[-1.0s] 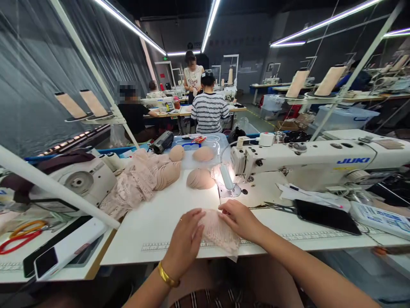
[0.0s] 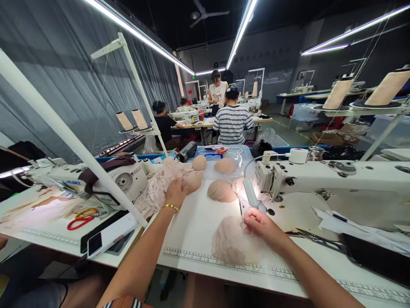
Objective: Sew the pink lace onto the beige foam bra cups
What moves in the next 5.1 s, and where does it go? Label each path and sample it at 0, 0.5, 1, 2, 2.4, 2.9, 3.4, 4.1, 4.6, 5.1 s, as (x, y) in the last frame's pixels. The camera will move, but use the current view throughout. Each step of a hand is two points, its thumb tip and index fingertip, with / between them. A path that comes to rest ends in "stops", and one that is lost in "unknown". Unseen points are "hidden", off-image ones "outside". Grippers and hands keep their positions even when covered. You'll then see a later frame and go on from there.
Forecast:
pink lace piece: (234, 241) (236, 240) (232, 248) (242, 219) (250, 219) (252, 221) (254, 219) (252, 214) (247, 209) (219, 217)
beige foam bra cup: hidden (174, 171) (230, 229) (247, 214) (254, 213) (256, 213) (257, 213) (253, 207) (246, 201) (239, 219)
left hand: (188, 184)/(186, 178) (180, 175)/(182, 175) (229, 216)/(229, 218) (237, 220)/(239, 226) (250, 216)/(244, 223) (252, 217)/(255, 219) (253, 215)/(259, 216) (252, 209)/(257, 210) (252, 206)/(255, 207) (256, 256)/(258, 245)
right hand: (244, 215)/(248, 222) (242, 214)/(245, 220) (241, 217)/(245, 220) (259, 220)/(253, 225) (265, 220)/(259, 223) (269, 220)/(263, 224) (273, 219)/(261, 220) (272, 216)/(260, 214) (271, 214)/(261, 214) (248, 218)/(247, 208)

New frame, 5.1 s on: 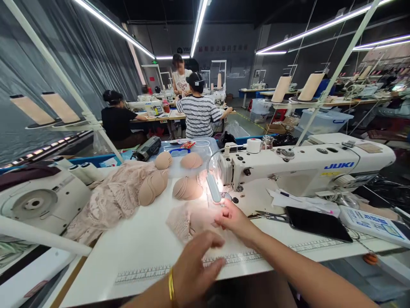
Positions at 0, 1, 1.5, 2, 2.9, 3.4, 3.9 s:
pink lace piece: (184, 222) (197, 233) (198, 229) (200, 226) (205, 220) (225, 242) (225, 246)
beige foam bra cup: (205, 220) (220, 237) (223, 235) (224, 233) (226, 231) (224, 225) (224, 218)
left hand: (221, 256)/(223, 244) (205, 231)/(207, 224) (210, 222)/(213, 218) (213, 223)/(214, 217) (218, 213)/(221, 216) (229, 260)/(234, 250) (217, 232)/(215, 236)
right hand: (214, 217)/(213, 205) (230, 236)/(232, 212) (230, 236)/(232, 214) (230, 235)/(233, 213) (230, 234)/(235, 214) (233, 236)/(227, 211) (237, 205)/(230, 213)

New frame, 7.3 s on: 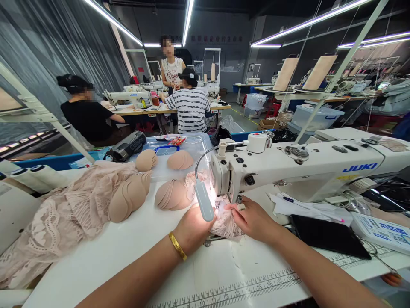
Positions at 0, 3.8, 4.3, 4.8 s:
pink lace piece: (225, 221) (217, 217) (200, 186) (185, 171)
beige foam bra cup: (217, 212) (211, 208) (196, 192) (183, 166)
left hand: (212, 216)/(214, 225) (216, 220)/(216, 226) (206, 207)/(211, 211) (182, 162)/(183, 167)
right hand: (236, 211)/(229, 212) (232, 220)/(232, 229) (230, 218)/(222, 220) (231, 218)/(226, 222)

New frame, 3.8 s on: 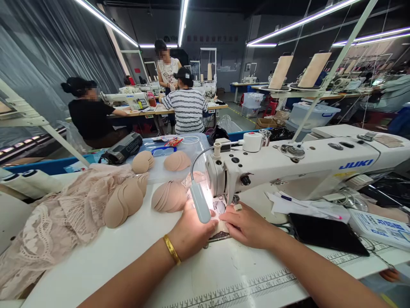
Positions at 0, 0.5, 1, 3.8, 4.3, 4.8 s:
pink lace piece: (215, 218) (197, 188) (182, 173) hidden hidden hidden
beige foam bra cup: (208, 210) (193, 194) (179, 168) hidden hidden hidden
pink lace piece: hidden hidden hidden hidden (163, 267) (204, 259)
black thread snips: (283, 228) (283, 228) (283, 228) (283, 228) (283, 228) (260, 226)
left hand: (213, 221)/(213, 228) (204, 209)/(209, 213) (178, 164)/(180, 168) unknown
right hand: (230, 222)/(230, 230) (228, 219)/(220, 221) (229, 219)/(224, 223) unknown

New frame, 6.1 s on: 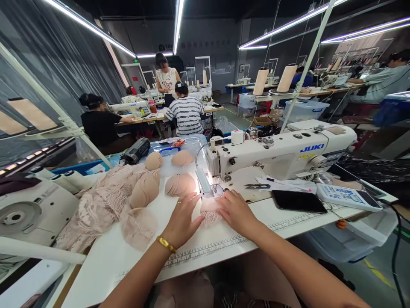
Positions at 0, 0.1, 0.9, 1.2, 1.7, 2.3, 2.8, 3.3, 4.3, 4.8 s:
pink lace piece: (210, 214) (209, 215) (192, 253) (193, 244) (193, 244) (193, 244) (198, 258) (217, 253) (207, 205) (209, 210)
beige foam bra cup: hidden hidden hidden hidden (142, 196) (177, 226) (194, 232) (192, 251) (211, 201) (213, 203)
left hand: (201, 212)/(202, 201) (203, 209)/(204, 210) (205, 230)/(196, 233) (172, 205)/(170, 198) (140, 199)/(136, 192) (180, 211)/(183, 212) (211, 244)/(210, 223) (197, 237)/(186, 230) (207, 208)/(202, 213) (208, 206)/(211, 208)
right hand: (219, 207)/(218, 205) (218, 204)/(216, 210) (214, 215)/(215, 210) (209, 212)/(211, 209) (210, 210)/(211, 208) (211, 204)/(211, 207) (208, 232)/(200, 221) (210, 223)/(196, 221) (221, 203)/(217, 209) (224, 205)/(216, 210)

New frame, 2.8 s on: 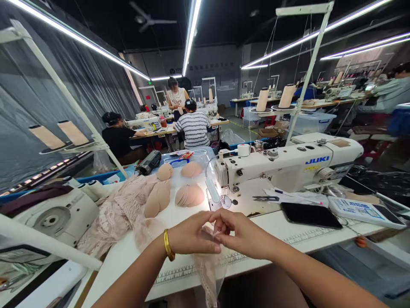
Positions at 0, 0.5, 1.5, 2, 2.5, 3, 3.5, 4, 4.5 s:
pink lace piece: (210, 265) (229, 261) (216, 215) (218, 220) (218, 220) (213, 213) (214, 209) (209, 209) (193, 219)
beige foam bra cup: (206, 238) (205, 256) (220, 211) (222, 212) (222, 212) (220, 208) (219, 203) (215, 202) (212, 218)
left hand: (223, 250)/(221, 230) (209, 242)/(199, 236) (216, 218)/(212, 223) (217, 216)/(220, 217) (216, 215)/(222, 215) (220, 211)/(223, 212) (220, 206)/(224, 208) (219, 202)/(222, 205) (207, 226)/(212, 219)
right hand: (219, 239)/(211, 227) (221, 229)/(208, 226) (231, 213)/(226, 219) (233, 216)/(226, 220) (233, 215)/(226, 219) (233, 210)/(231, 215) (235, 206)/(231, 210) (235, 206)/(230, 210) (219, 217)/(217, 209)

